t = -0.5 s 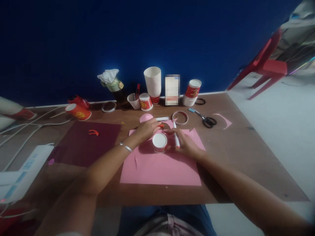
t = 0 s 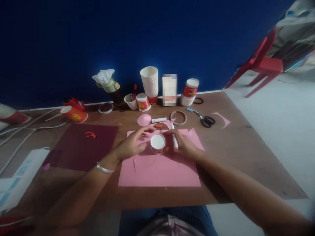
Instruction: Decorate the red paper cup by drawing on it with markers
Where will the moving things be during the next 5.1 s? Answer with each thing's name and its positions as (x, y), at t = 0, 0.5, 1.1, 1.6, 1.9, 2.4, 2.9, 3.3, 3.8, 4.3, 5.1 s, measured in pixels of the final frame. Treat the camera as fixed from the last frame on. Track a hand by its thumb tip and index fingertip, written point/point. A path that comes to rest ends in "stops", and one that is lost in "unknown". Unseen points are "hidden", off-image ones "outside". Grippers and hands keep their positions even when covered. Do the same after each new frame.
red paper cup with gold stars: (158, 144) (168, 137) (157, 131) (155, 134) (155, 133) (155, 133) (156, 133) (156, 133) (156, 133) (154, 135) (152, 133)
white marker with red end: (174, 137) (179, 136) (189, 132) (193, 151) (188, 149) (189, 155) (187, 161) (188, 154) (188, 153) (188, 131) (186, 143)
left hand: (149, 144)/(156, 129) (172, 149)/(170, 134) (162, 139)/(165, 130) (164, 145)/(165, 135) (163, 143)/(166, 134) (160, 138)/(165, 130) (162, 139)/(166, 131) (162, 140)/(166, 132) (160, 138)/(164, 131) stops
right hand: (166, 150)/(165, 135) (167, 147)/(171, 134) (185, 130)/(176, 127) (177, 146)/(177, 145) (175, 146)/(173, 143) (173, 151)/(171, 149) (169, 151)/(172, 153) (172, 152)/(172, 150) (172, 152)/(170, 151) (179, 127)/(180, 134) (171, 141)/(172, 144)

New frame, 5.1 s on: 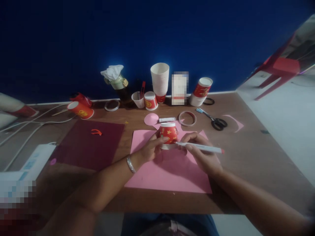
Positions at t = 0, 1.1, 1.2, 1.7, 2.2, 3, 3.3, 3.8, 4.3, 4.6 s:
red paper cup with gold stars: (168, 135) (169, 136) (169, 136) (170, 137) (170, 136) (169, 137) (169, 136) (167, 134) (162, 131) (168, 134)
white marker with red end: (201, 147) (199, 164) (199, 164) (199, 166) (199, 163) (202, 172) (204, 164) (196, 153) (202, 147) (199, 164)
left hand: (169, 137)/(172, 131) (172, 140)/(175, 131) (172, 140)/(174, 131) (172, 140)/(176, 131) (172, 139)/(174, 131) (172, 140)/(175, 126) (171, 138)/(174, 127) (167, 135)/(170, 124) (163, 132)/(167, 123) (168, 137)/(174, 125)
right hand: (184, 144)/(183, 147) (180, 153)/(182, 155) (180, 154)/(182, 155) (179, 155)/(182, 155) (180, 153)/(182, 155) (186, 170)/(175, 155) (184, 153)/(181, 150) (182, 146)/(180, 144) (184, 138)/(174, 133) (181, 157)/(174, 155)

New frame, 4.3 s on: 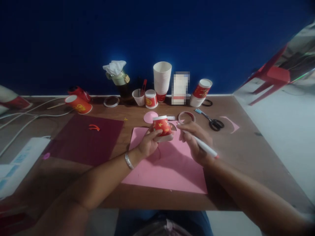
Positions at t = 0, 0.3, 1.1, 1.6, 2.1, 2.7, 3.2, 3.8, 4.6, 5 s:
red paper cup with gold stars: (162, 128) (167, 132) (168, 133) stops
white marker with red end: (202, 144) (198, 161) (199, 157) (199, 164) (197, 165) (197, 164) (197, 165) (197, 165) stops
left hand: (164, 129)/(167, 121) (169, 134)/(174, 123) (169, 133)/(173, 129) (172, 136)/(174, 128) (172, 137)/(174, 128) (172, 136)/(175, 128) (173, 137)/(174, 129) (172, 136)/(174, 130) stops
right hand: (185, 135)/(175, 130) (181, 153)/(174, 151) (182, 150)/(182, 150) (181, 152)/(182, 153) (179, 153)/(180, 153) stops

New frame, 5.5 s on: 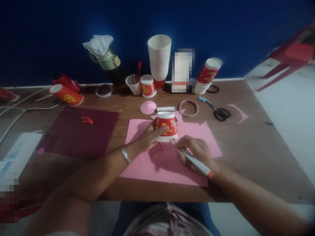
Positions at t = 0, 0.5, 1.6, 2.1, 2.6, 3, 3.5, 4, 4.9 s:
white marker with red end: (194, 161) (195, 158) (197, 153) (201, 159) (198, 158) (198, 158) (199, 161) (193, 163) (192, 162)
left hand: (169, 126)/(173, 122) (169, 125)/(173, 121) (169, 126)/(174, 122) (166, 123)/(173, 121) (166, 124)/(172, 120) (166, 122)/(172, 120) (164, 122)/(171, 120) (170, 124)/(172, 119) (171, 124)/(172, 120)
right hand: (177, 147)/(177, 150) (178, 145)/(178, 147) (179, 143)/(179, 142) (182, 147)/(181, 148) (179, 146)/(180, 147) (179, 145)/(181, 147) (180, 148)/(181, 149) (178, 146)/(176, 150) (177, 146)/(174, 148)

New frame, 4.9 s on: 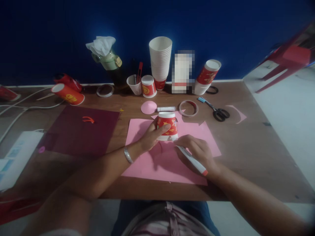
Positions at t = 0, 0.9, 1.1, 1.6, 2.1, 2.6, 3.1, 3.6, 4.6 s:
red paper cup with gold stars: (167, 127) (164, 124) (166, 126) (180, 114) (179, 117) (173, 119) (174, 123) (173, 122) (173, 136)
white marker with red end: (191, 160) (189, 143) (189, 145) (201, 135) (194, 142) (203, 163) (200, 164) (195, 150) (204, 108)
left hand: (171, 124)/(172, 120) (164, 119)/(171, 119) (165, 121)/(174, 122) (168, 127)/(161, 120) (173, 128)/(172, 128) (173, 133)/(171, 129) (174, 136)/(169, 137) (169, 134)/(168, 135) (170, 146)/(162, 149)
right hand: (177, 145)/(174, 146) (178, 139)/(177, 138) (178, 137)/(178, 139) (193, 127)/(191, 131) (188, 132)/(186, 137) (188, 150)/(188, 148) (186, 148)/(184, 152) (186, 145)/(179, 143) (197, 125)/(192, 115)

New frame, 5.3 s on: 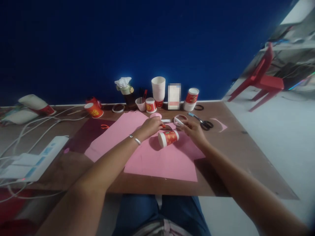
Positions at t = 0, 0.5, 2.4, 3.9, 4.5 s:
white marker with red end: (181, 123) (182, 125) hidden (205, 115) (205, 115)
red marker cap: (163, 125) (167, 120) hidden (195, 112) (195, 112)
white marker with blue cap: hidden hidden (131, 144) (163, 138) (160, 184)
stack of pink paper sheets: (117, 136) (117, 136) (117, 136) (122, 143) hidden
left hand: (162, 126)/(162, 128) (166, 121)/(166, 121) (125, 144)/(124, 140) (120, 129)/(114, 125) unknown
right hand: (178, 123)/(177, 123) (180, 127)/(177, 124) (196, 112)/(193, 111) (170, 136)/(164, 127) (168, 169)/(161, 156)

